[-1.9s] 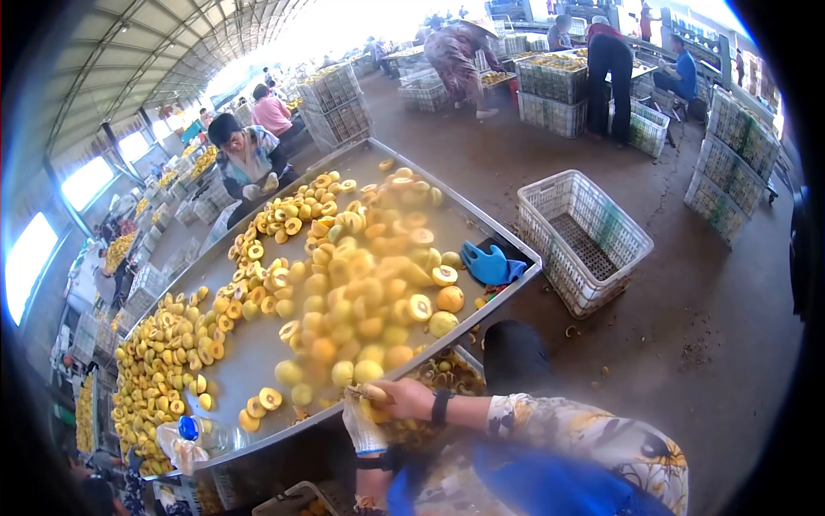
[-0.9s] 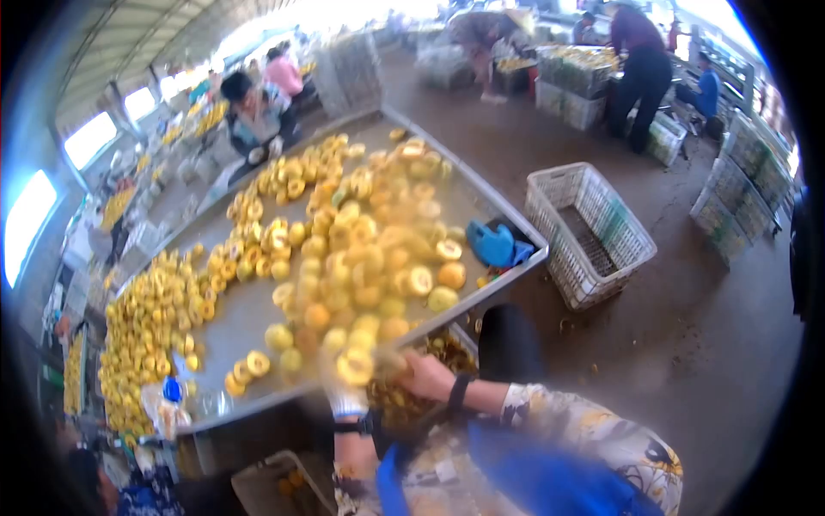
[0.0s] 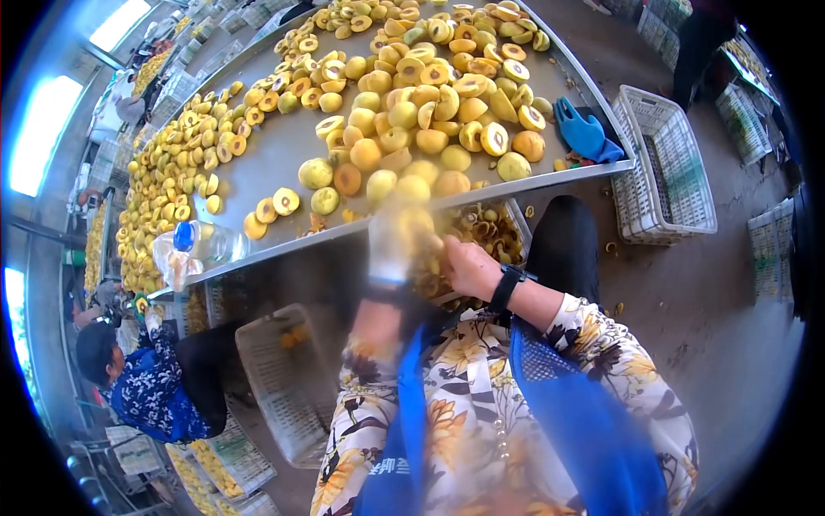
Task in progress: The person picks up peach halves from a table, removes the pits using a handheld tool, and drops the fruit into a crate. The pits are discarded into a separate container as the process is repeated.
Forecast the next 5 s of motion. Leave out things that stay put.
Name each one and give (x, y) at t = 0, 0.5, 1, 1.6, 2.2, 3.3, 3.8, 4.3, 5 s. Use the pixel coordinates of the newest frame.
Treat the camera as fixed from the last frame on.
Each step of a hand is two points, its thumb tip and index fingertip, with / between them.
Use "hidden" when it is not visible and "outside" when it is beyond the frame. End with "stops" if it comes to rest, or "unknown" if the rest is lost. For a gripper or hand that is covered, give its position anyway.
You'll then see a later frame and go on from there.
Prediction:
wooden-handled pitting tool: (433, 243) (421, 259) (420, 264) (415, 265) (432, 263) (420, 236) (419, 246) (415, 257) (406, 261)
greenish-yellow peach half: (325, 200) (325, 200) (325, 200) (325, 200) (325, 200) (392, 221) (400, 232) stops
left hand: (411, 202)/(416, 208) (388, 215)/(396, 209) (393, 210)/(407, 215) (385, 218)/(398, 224) (263, 250)/(254, 251) (358, 205)/(387, 199) (383, 212)/(402, 214) (393, 222)/(398, 219) (380, 208)/(399, 207)
right hand: (443, 273)/(449, 257) (419, 277)/(416, 266) (417, 285)/(414, 279) (410, 296)/(406, 289) (441, 284)/(443, 280) (426, 258)/(431, 241) (426, 267)/(430, 254) (414, 274)/(412, 268) (406, 292)/(404, 286)

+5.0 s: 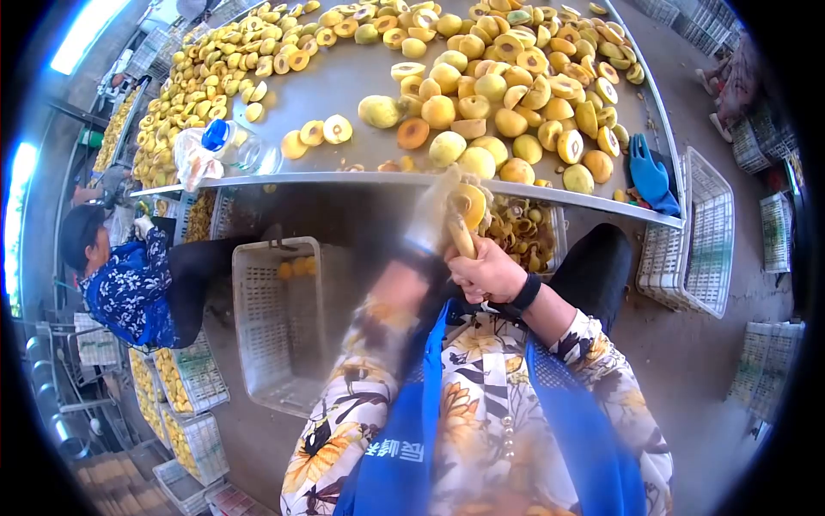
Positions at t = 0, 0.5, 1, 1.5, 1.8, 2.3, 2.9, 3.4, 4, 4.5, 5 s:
wooden-handled pitting tool: (462, 235) (472, 243) (492, 245) (503, 184) (473, 187) (463, 219) (469, 234) (494, 231) (490, 262) (478, 266) (428, 239)
orange peach half: (412, 133) (412, 133) (427, 145) (446, 161) (449, 190) (453, 195) (469, 207) (334, 242) hidden hidden hidden
left hand: (453, 171)/(472, 176) (291, 222)/(282, 227) (419, 124)/(405, 111) (440, 156)/(427, 141) (422, 171)/(433, 163) (441, 181)/(436, 175) (447, 177)/(462, 188) (297, 226)/(323, 225) (329, 349)/(322, 351) (334, 284)/(320, 281) (344, 301)/(336, 290)
right hand: (452, 266)/(451, 260) (467, 269)/(467, 267) (482, 264)/(484, 263) (485, 202)/(502, 174) (456, 204)/(465, 191) (465, 242)/(476, 232) (463, 260)/(459, 261) (491, 261)/(491, 260) (483, 281)/(489, 277) (479, 283)/(485, 275) (445, 251)/(448, 232)

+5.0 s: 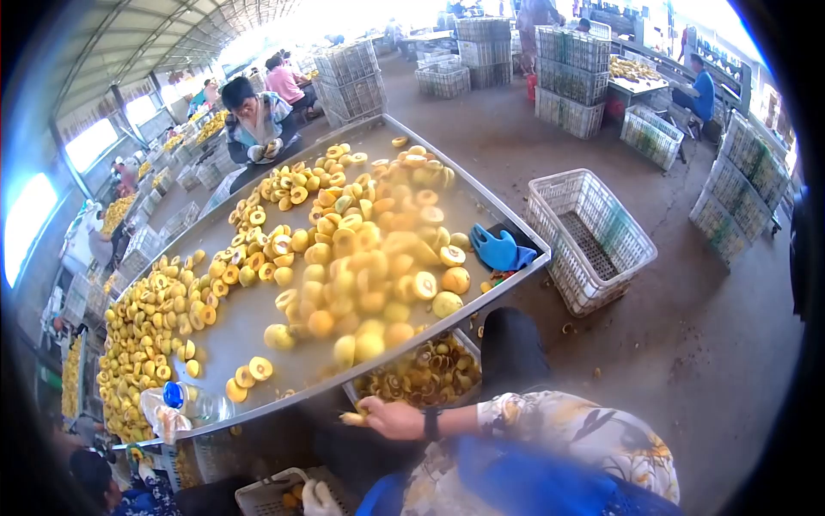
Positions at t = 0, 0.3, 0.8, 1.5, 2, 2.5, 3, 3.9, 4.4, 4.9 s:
wooden-handled pitting tool: (353, 418) (333, 442) (271, 475) (240, 504) (222, 469) (233, 445) (277, 437) (267, 452) (259, 463) (307, 465)
golden-orange peach half: hidden hidden hidden (329, 438) (329, 438) (329, 438) (329, 438) (296, 450) (268, 458) hidden
left hand: (326, 486)/(317, 482) (351, 440)/(352, 428) (288, 478)/(290, 464) (245, 504)/(250, 504) (229, 469)/(233, 471) (239, 447)/(238, 451) (275, 446)/(274, 443) (329, 429)/(327, 426) (269, 458)/(263, 454) (316, 478)/(301, 469)
right hand: (369, 420)/(364, 407) (350, 447)/(340, 428) (338, 445)/(320, 437) (319, 394)/(304, 378) (308, 377)/(303, 370) (318, 394)/(315, 382) (314, 393)/(313, 382) (317, 387)/(307, 385) (296, 415)/(280, 402) (314, 472)/(314, 457)

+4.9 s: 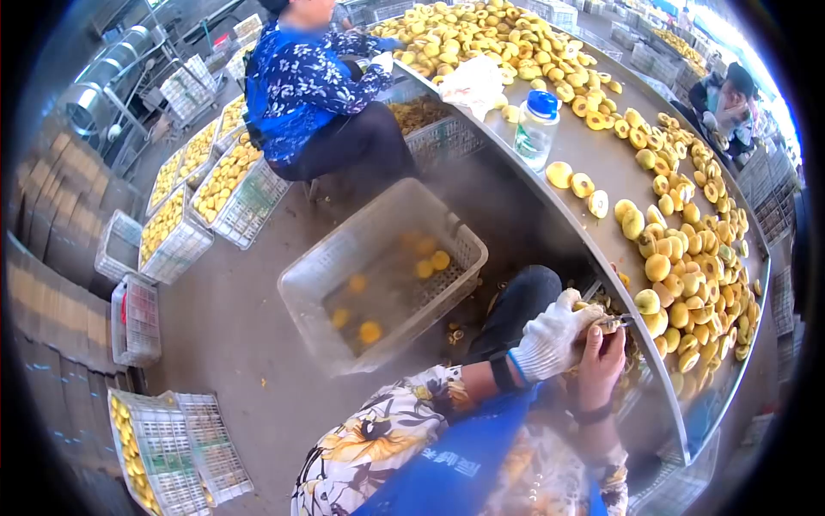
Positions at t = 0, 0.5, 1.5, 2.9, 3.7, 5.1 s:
wooden-handled pitting tool: (608, 322) (617, 357) (645, 356) (637, 369) (619, 385) (591, 387)
golden-orange peach half: hidden hidden (635, 341) (613, 343) (607, 369) hidden
left hand: (592, 334)/(596, 313) (593, 366)/(600, 339) (629, 342)/(633, 309) (617, 353)/(622, 333) (607, 379)/(607, 369) (479, 273)/(476, 267)
right hand: (595, 327)/(603, 321) (639, 355)/(638, 343) (637, 352)/(633, 348) (628, 380)/(640, 365) (615, 399)/(625, 397) (581, 393)/(593, 388)

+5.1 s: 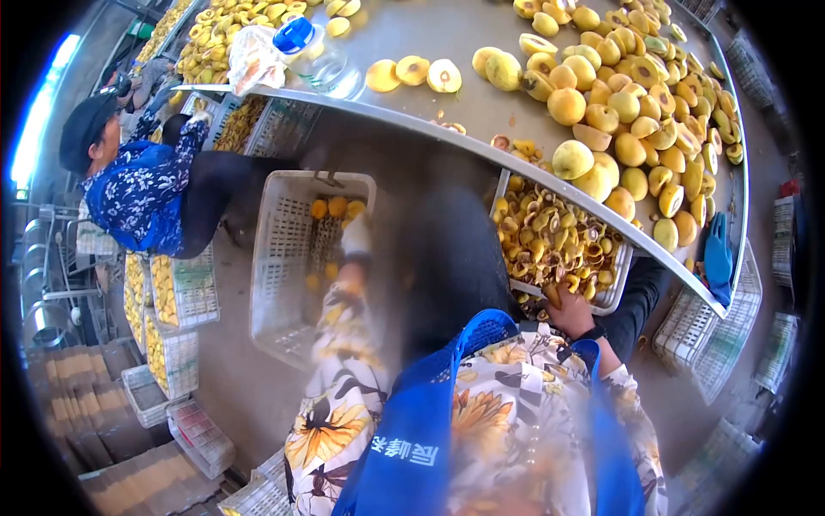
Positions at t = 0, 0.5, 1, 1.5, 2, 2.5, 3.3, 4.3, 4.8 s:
wooden-handled pitting tool: (552, 292) (564, 287) (583, 298) (650, 244) (652, 252) (612, 275) (591, 283) (592, 289) (587, 253)
pale-faced peach half: (443, 76) (443, 76) (509, 114) (602, 192) (604, 241) (602, 246) (603, 256) (597, 243) (595, 220)
white plastic crate: (313, 268) (350, 232) stops
left hand: (374, 226)/(368, 223) (420, 149)/(405, 141) (477, 97)/(467, 82) (610, 180)/(615, 165) (601, 205)/(615, 224) (600, 214)/(613, 223) (612, 235)/(614, 236) (607, 206)/(608, 219) (597, 193)/(593, 196)
right hand: (542, 306)/(555, 291) (556, 302)/(564, 293) (573, 319)/(575, 305) (630, 262)/(669, 221) (640, 267)/(653, 253) (602, 290)/(614, 288) (579, 299)/(586, 289) (569, 307)/(574, 306) (570, 288)/(567, 279)

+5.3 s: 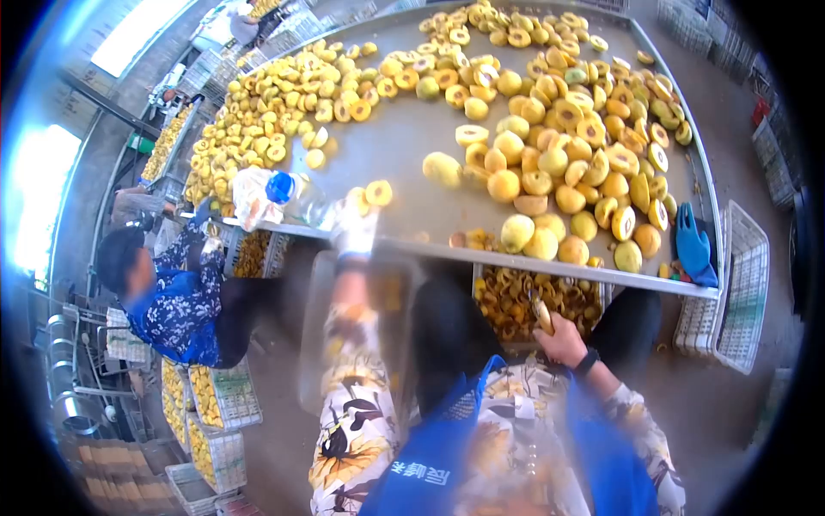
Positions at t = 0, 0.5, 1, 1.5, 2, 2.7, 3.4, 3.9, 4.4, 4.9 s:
wooden-handled pitting tool: (541, 313) (542, 269) (527, 260) (536, 292) (527, 312) (523, 310) (519, 312) (540, 296) (547, 277) (551, 280)
yellow peach half: (378, 193) (440, 176) (508, 279) (523, 272) (521, 284) (518, 281) (523, 277) (476, 283) (521, 282) (520, 288)
left hand: (375, 209)/(356, 195) (458, 208)/(437, 174) (488, 252)/(512, 250) (519, 274)/(511, 249) (519, 261)/(525, 264) (526, 271)/(522, 258) (518, 248)/(531, 257) (461, 248)/(485, 261) (507, 264)/(516, 261) (513, 267)/(520, 269)
right hand: (536, 332)/(543, 327) (527, 288)/(541, 263) (521, 280)/(530, 262) (529, 317)/(545, 311) (525, 334)/(534, 321) (523, 328)/(526, 318) (509, 334)/(507, 330) (535, 312)/(544, 308) (530, 295)/(537, 279) (532, 303)/(532, 298)

